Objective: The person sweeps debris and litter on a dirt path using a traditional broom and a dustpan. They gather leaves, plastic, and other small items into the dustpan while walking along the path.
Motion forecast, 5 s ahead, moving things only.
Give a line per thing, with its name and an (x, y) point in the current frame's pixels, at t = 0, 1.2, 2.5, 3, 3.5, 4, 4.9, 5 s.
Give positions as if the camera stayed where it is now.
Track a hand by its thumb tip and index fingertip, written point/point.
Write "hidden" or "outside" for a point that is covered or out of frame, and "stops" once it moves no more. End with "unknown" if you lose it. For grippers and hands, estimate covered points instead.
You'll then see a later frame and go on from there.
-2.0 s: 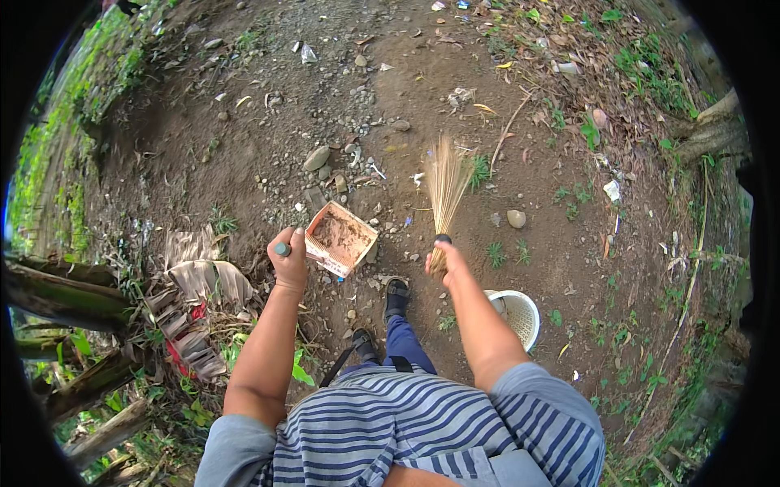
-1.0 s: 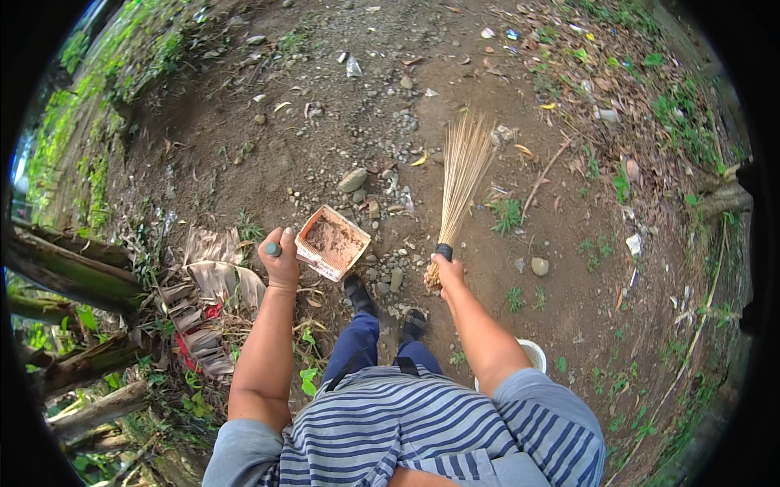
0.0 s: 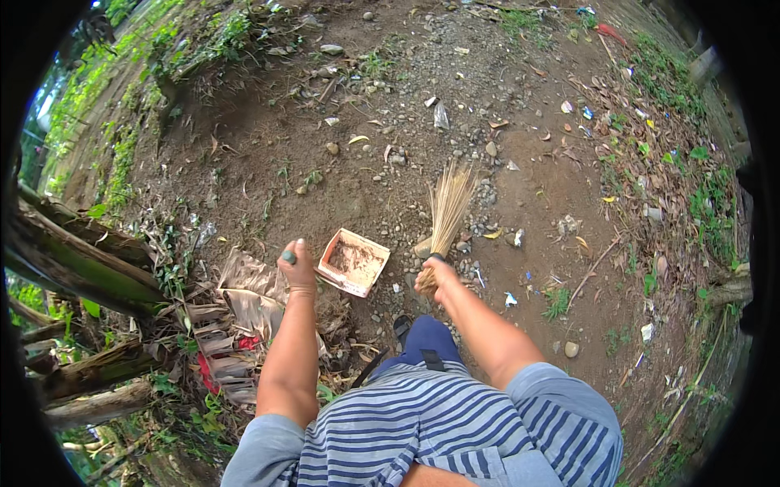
straw stick broom: (445, 229) (381, 143) (490, 116) (387, 61) (367, 66) (363, 58) (389, 55) (411, 52)
long-handled orange dustpan: (352, 262) (337, 135) (368, 81) (337, 59) (317, 55) (326, 49) (342, 49) (344, 50)
left hand: (300, 240)/(302, 257) (299, 133)/(296, 148) (320, 69)/(315, 81) (296, 45)/(293, 54) (285, 46)/(282, 55) (303, 40)/(298, 47) (324, 39)/(318, 45) (326, 39)/(320, 45)
right hand: (427, 262)/(423, 268) (377, 155)/(375, 163) (463, 129)/(458, 134) (374, 80)/(371, 89) (361, 74)/(358, 79) (354, 71)/(351, 77) (386, 62)/(384, 68) (405, 60)/(403, 65)

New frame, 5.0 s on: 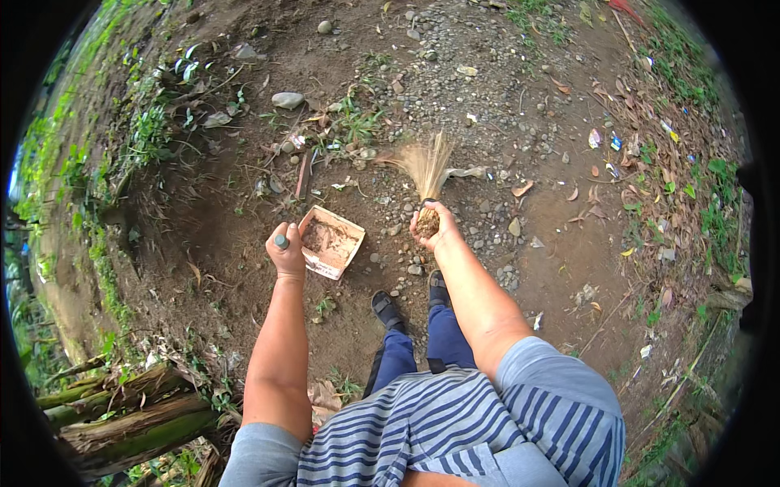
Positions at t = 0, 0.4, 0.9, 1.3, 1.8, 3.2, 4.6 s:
straw stick broom: (428, 183) (425, 244) (461, 233) (504, 209) (484, 187) (457, 134) (321, 0)
long-handled orange dustpan: (329, 242) (341, 246) (358, 247) (363, 244) hidden (306, 210) (311, 45)
left hand: (292, 225)/(288, 243) (304, 218)/(301, 235) (323, 222)/(319, 239) (331, 229)/(329, 245) unknown
right hand: (423, 206)/(419, 211) (444, 281)/(440, 287) (462, 287)/(457, 292) (461, 271)/(460, 274) (442, 240)/(440, 244) (451, 178)/(451, 185) outside

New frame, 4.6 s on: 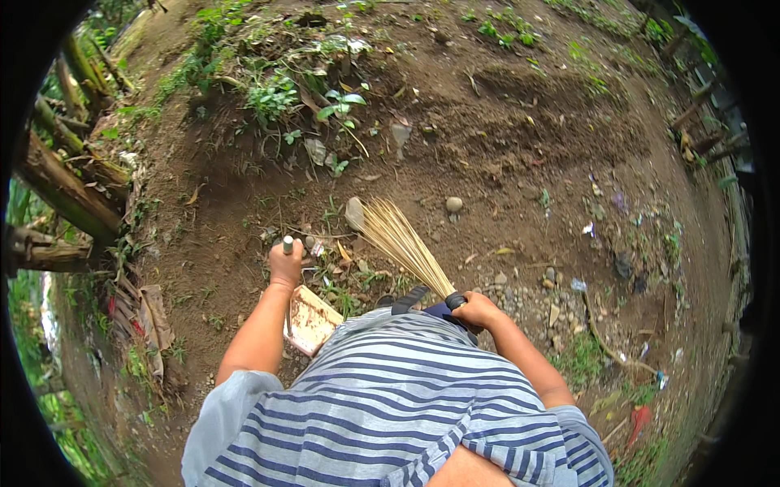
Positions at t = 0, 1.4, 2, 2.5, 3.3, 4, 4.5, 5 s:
straw stick broom: (414, 257) (398, 266) (372, 223) (349, 216) (373, 245) (371, 280) (419, 290) (396, 271)
long-handled orange dustpan: (311, 320) (425, 357) (425, 367) (404, 342) (401, 334) (412, 353) (425, 365) (431, 377)
broad yellow leaf: hidden hidden hidden hidden (388, 334) (390, 345) (401, 355) (400, 363)
left hand: (298, 241)/(296, 253) (431, 377)/(438, 383) (430, 378)/(440, 381) (420, 379)/(430, 374) (409, 349)/(418, 349) (430, 380)/(439, 376) (434, 374)/(442, 372) (445, 414)/(453, 408)
right hand: (453, 315)/(462, 303) (439, 265)/(439, 262) (402, 228)/(403, 226) (397, 181)/(389, 182) (405, 233)/(407, 230) (403, 264)/(399, 262) (446, 283)/(449, 279) (429, 267)/(431, 264)

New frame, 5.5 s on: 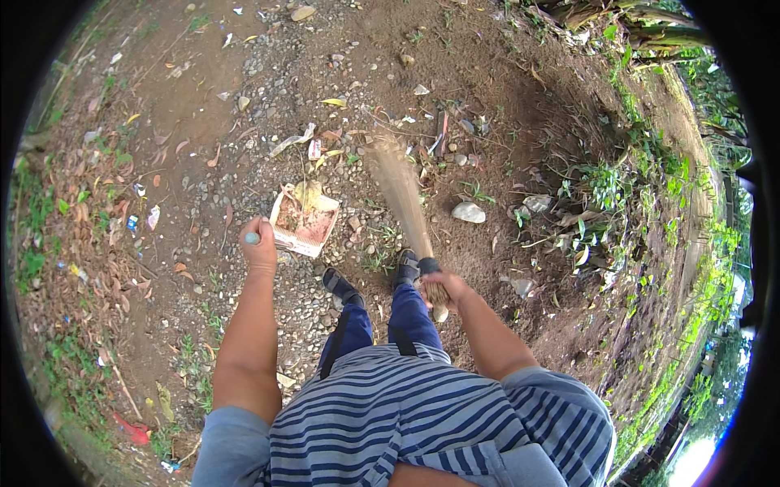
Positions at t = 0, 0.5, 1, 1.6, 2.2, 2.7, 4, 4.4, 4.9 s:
straw stick broom: (411, 222) (321, 217) (345, 183) (367, 146) (348, 175) (368, 234) (339, 330) (272, 313) (273, 312)
long-handled orange dustpan: (302, 220) (297, 231) (296, 204) (301, 182) (304, 220) (349, 340) (401, 406) (380, 418) (325, 437)
broad yellow leaf: (308, 194) (308, 194) (308, 194) (308, 196) (310, 198) (288, 210) stops
left hand: (264, 223)/(262, 233) (276, 213)/(275, 225) (269, 210)/(270, 224) (293, 190)/(295, 204) (285, 256)/(296, 264) (337, 429)/(354, 427) (426, 459)/(438, 453) (403, 469)/(416, 464) outside
right hand: (423, 272)/(421, 269) (380, 269)/(374, 259) (362, 220)/(363, 224) (377, 171)/(380, 176) (368, 188)/(373, 193) (394, 225)/(400, 227) (379, 324)/(383, 321) (328, 324)/(332, 322) (293, 312)/(301, 308)

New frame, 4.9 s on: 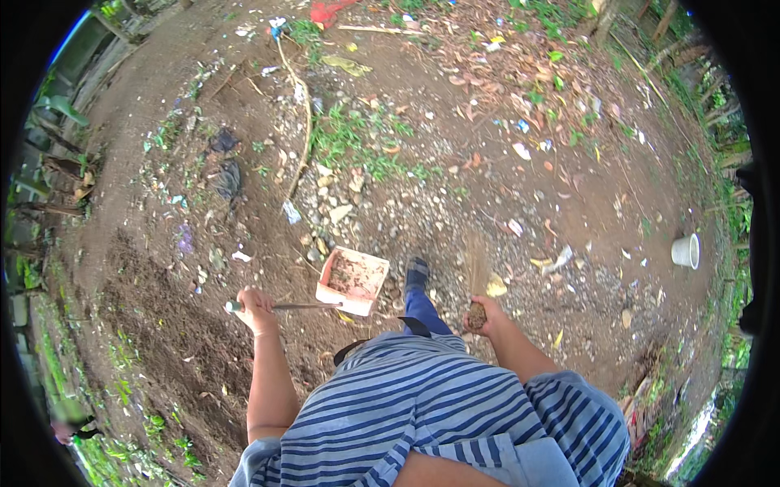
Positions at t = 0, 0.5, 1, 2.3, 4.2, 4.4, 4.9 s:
straw stick broom: (477, 278) (434, 156) (312, 153) (382, 100) (412, 68) (377, 77) (411, 68)
long-handled orange dustpan: (352, 281) (337, 188) (292, 170) (353, 73) (378, 70) stops
left hand: (246, 286)/(251, 303) (250, 191)/(253, 208) (232, 165)/(232, 176) (308, 66)/(305, 74) (361, 66)/(357, 71) stops
right hand: (472, 297)/(470, 303) (425, 192)/(425, 198) (316, 169)/(316, 178) (384, 110)/(383, 118) (405, 87)/(405, 93) (383, 86)/(382, 92) (415, 74)/(414, 83)

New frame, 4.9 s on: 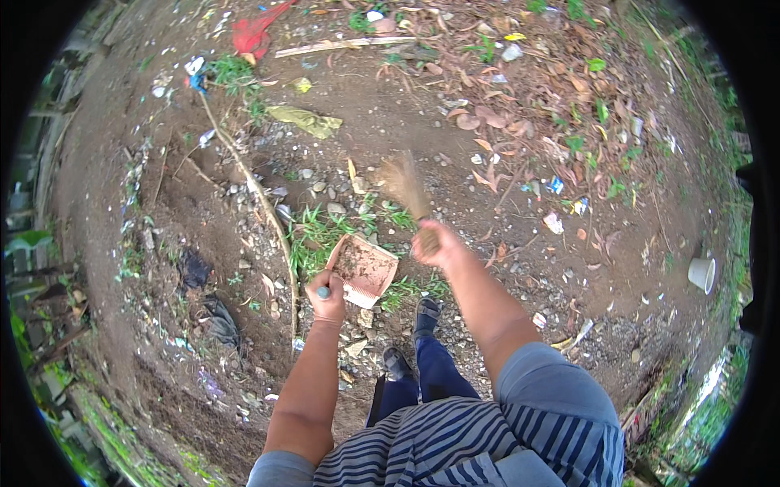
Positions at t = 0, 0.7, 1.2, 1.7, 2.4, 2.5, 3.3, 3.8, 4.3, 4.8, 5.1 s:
straw stick broom: (414, 202) (433, 195) (451, 128) (538, 99) (533, 77) (514, 85) (556, 118) (527, 96) (540, 165) (502, 92) (511, 134)
long-handled orange dustpan: (362, 270) (370, 271) (391, 173) (455, 73) (476, 67) (478, 66) (482, 70) (480, 67) (483, 53) (478, 67) (481, 64)
left hand: (333, 275)/(331, 289) (348, 202)/(348, 215) (319, 128)/(313, 146) (403, 60)/(397, 77) (448, 58)/(443, 69) (453, 58)/(448, 68) (459, 61)/(453, 68) (459, 60)/(454, 67) (465, 22)/(456, 27) (473, 53)/(460, 53) (478, 55)/(464, 54)
right hand: (424, 224)/(423, 232) (442, 242)/(442, 250) (438, 166)/(434, 174) (526, 124)/(522, 131) (523, 119)/(523, 125) (520, 135)/(520, 142) (562, 136)/(559, 144) (528, 111)/(525, 120) (531, 210)/(524, 216) (478, 104)/(472, 107) (479, 152)/(475, 157)

